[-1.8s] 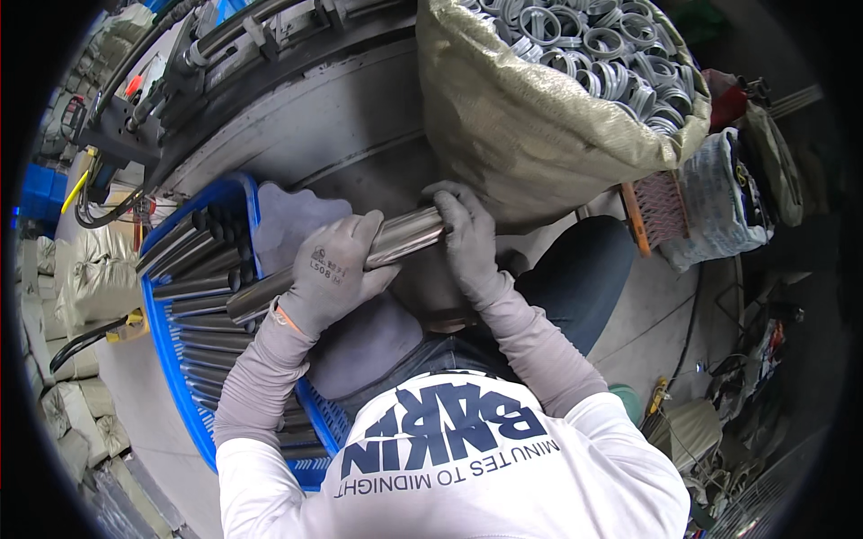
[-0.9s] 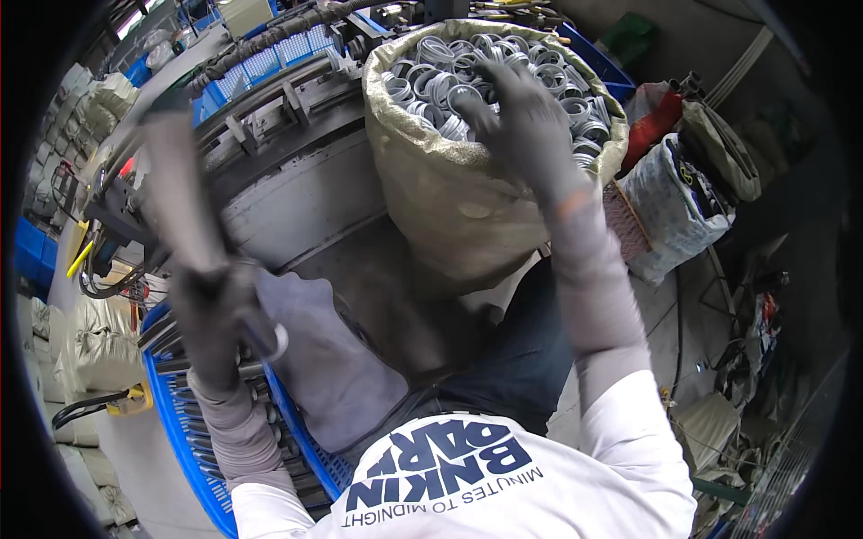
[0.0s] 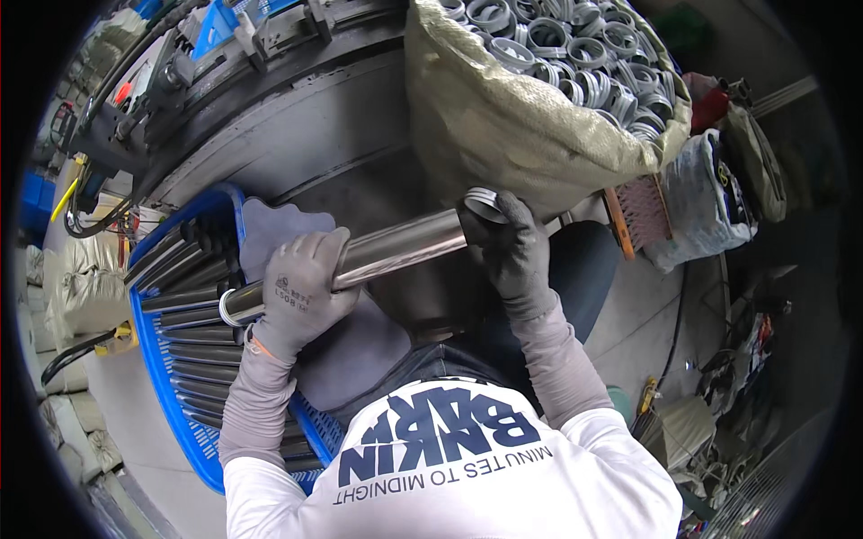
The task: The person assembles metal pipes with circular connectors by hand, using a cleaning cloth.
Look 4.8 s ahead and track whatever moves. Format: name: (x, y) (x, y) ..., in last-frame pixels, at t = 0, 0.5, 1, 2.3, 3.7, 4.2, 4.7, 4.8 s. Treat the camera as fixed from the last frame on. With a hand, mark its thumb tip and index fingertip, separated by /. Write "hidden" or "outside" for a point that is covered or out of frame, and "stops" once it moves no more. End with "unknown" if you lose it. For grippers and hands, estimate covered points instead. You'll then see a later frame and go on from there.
shiny steel pipe: (348, 263) (359, 261) (358, 258) (263, 266) (256, 26) (240, 33) stops
grey threaded connector ring: (485, 206) (465, 227) (464, 228) (344, 204) hidden outside stops
grey threaded connector ring: hidden hidden hidden hidden (478, 214) (479, 225) (469, 229) (458, 227)
left hand: (350, 277)/(345, 239) (350, 276)/(347, 235) (350, 275)/(349, 236) (279, 294)/(271, 233) (258, 80)/(263, 46) (220, 360)/(213, 341) (255, 389)/(242, 397) (267, 400)/(249, 390)
right hand: (474, 223)/(473, 198) (455, 232)/(452, 200) (461, 206)/(434, 199) (531, 71)/(547, 65) (488, 238)/(486, 220) (490, 221)/(475, 187) (468, 221)/(453, 202) (463, 211)/(437, 198)

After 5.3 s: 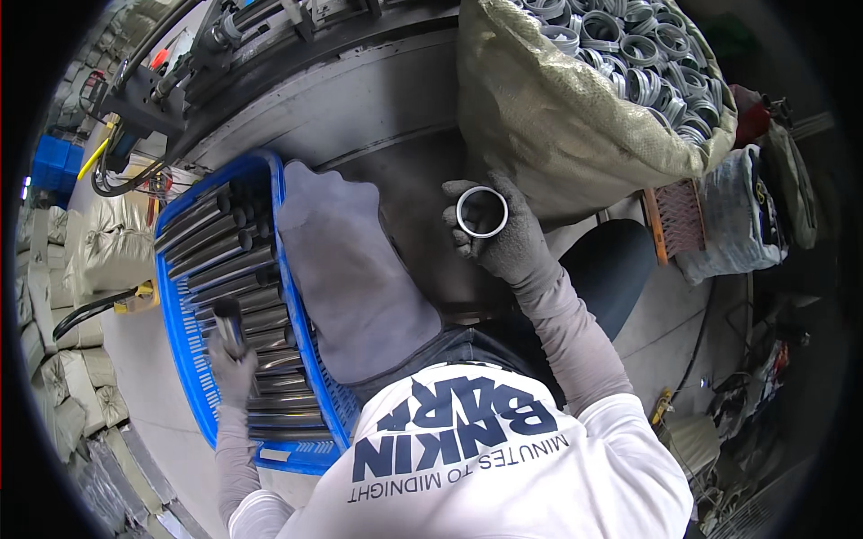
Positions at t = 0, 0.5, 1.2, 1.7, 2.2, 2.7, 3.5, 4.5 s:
shiny steel pipe: (231, 337) (382, 245) (388, 226) (387, 215) (291, 88) (388, 199) (420, 227) (408, 226)
grey threaded connector ring: (481, 212) (492, 201) (502, 196) (522, 203) (408, 231) (270, 274) (280, 269) hidden
grey threaded connector ring: hidden hidden hidden hidden hidden hidden (529, 202) (481, 191)
left hand: (254, 353)/(234, 329) (392, 261)/(391, 226) (408, 249)/(402, 206) (424, 296)/(416, 258) (308, 178)/(289, 131) (375, 229)/(367, 186) (399, 251)/(399, 210) (371, 264)/(380, 215)
right hand: (494, 179)/(447, 189) (505, 192)/(488, 183) (504, 180)/(488, 167) (524, 183)/(507, 175) (648, 43)/(657, 8) (638, 92)/(652, 14) (538, 178)/(515, 162) (554, 161)/(493, 150)

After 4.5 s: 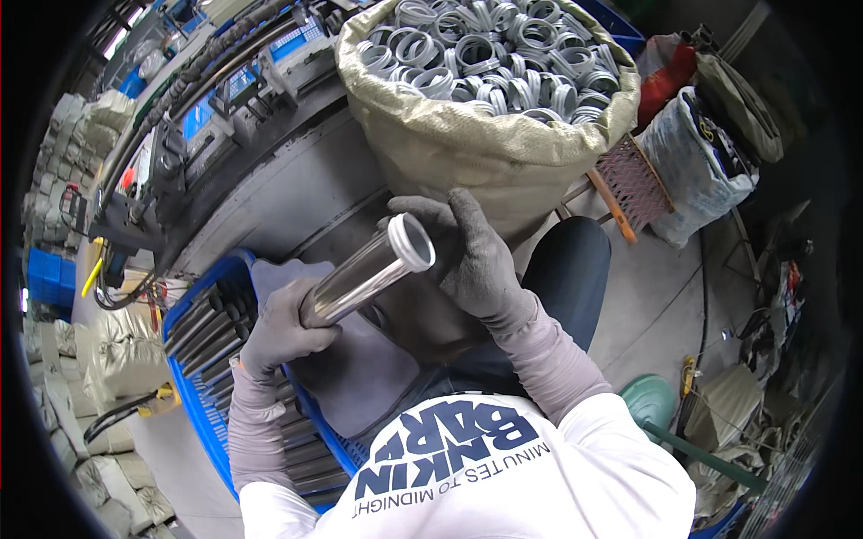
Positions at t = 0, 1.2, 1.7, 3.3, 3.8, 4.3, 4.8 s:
shiny steel pipe: (337, 295) (175, 113) (205, 101) (223, 102) stops
shiny steel pipe: hidden hidden hidden (241, 331) (325, 315) (320, 323) (274, 283)
grey threaded connector ring: hidden (155, 179) (184, 152) hidden hidden hidden (175, 149)
grey threaded connector ring: (411, 243) (324, 39) (329, 35) hidden hidden hidden (298, 37)
grey threaded connector ring: hidden hidden (510, 211) (435, 239) (409, 263) (400, 276) (415, 265)
left hand: (335, 330)/(333, 287) (238, 107)/(227, 81) (248, 91)/(246, 69) (249, 349)/(231, 326) (375, 307)/(361, 257) (384, 310)/(372, 261) (221, 299)/(234, 245)
right hand: (449, 199)/(399, 207) (537, 38)/(537, 15) (535, 203)/(503, 164) (449, 204)/(403, 220) (408, 237)/(390, 246) (392, 252)/(389, 256) (405, 259)/(398, 235)

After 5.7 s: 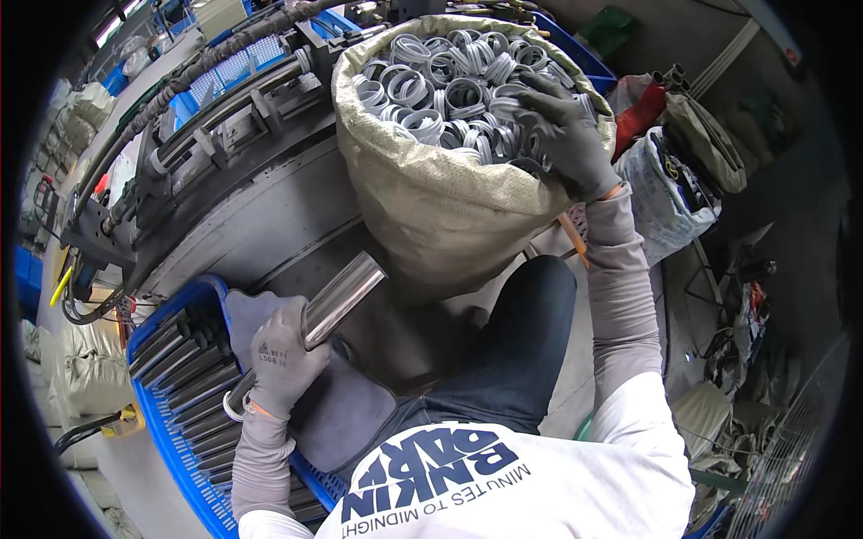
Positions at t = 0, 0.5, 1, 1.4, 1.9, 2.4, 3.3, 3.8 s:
shiny steel pipe: (305, 330) (305, 336) (310, 334) (317, 341) (314, 347) (309, 342) (209, 127) (228, 108)
grey threaded connector ring: (235, 406) (234, 407) (236, 401) (232, 396) (230, 399) (227, 404) (128, 214) (155, 166)
grey threaded connector ring: hidden (508, 176) (414, 276) (404, 285) (394, 296) (389, 288) (315, 64) (312, 61)
left hand: (320, 342)/(304, 301) (319, 343)/(306, 304) (322, 343)/(310, 306) (332, 351)/(322, 312) (335, 355)/(323, 312) (321, 360)/(306, 321) (229, 138)/(222, 102) (237, 112)/(236, 85)
right hand: (520, 118)/(512, 96) (532, 186)/(518, 165) (424, 285)/(417, 271) (396, 269)/(379, 268) (388, 270)/(376, 272) (528, 120)/(531, 95) (406, 333)/(389, 296) (407, 323)/(393, 297)

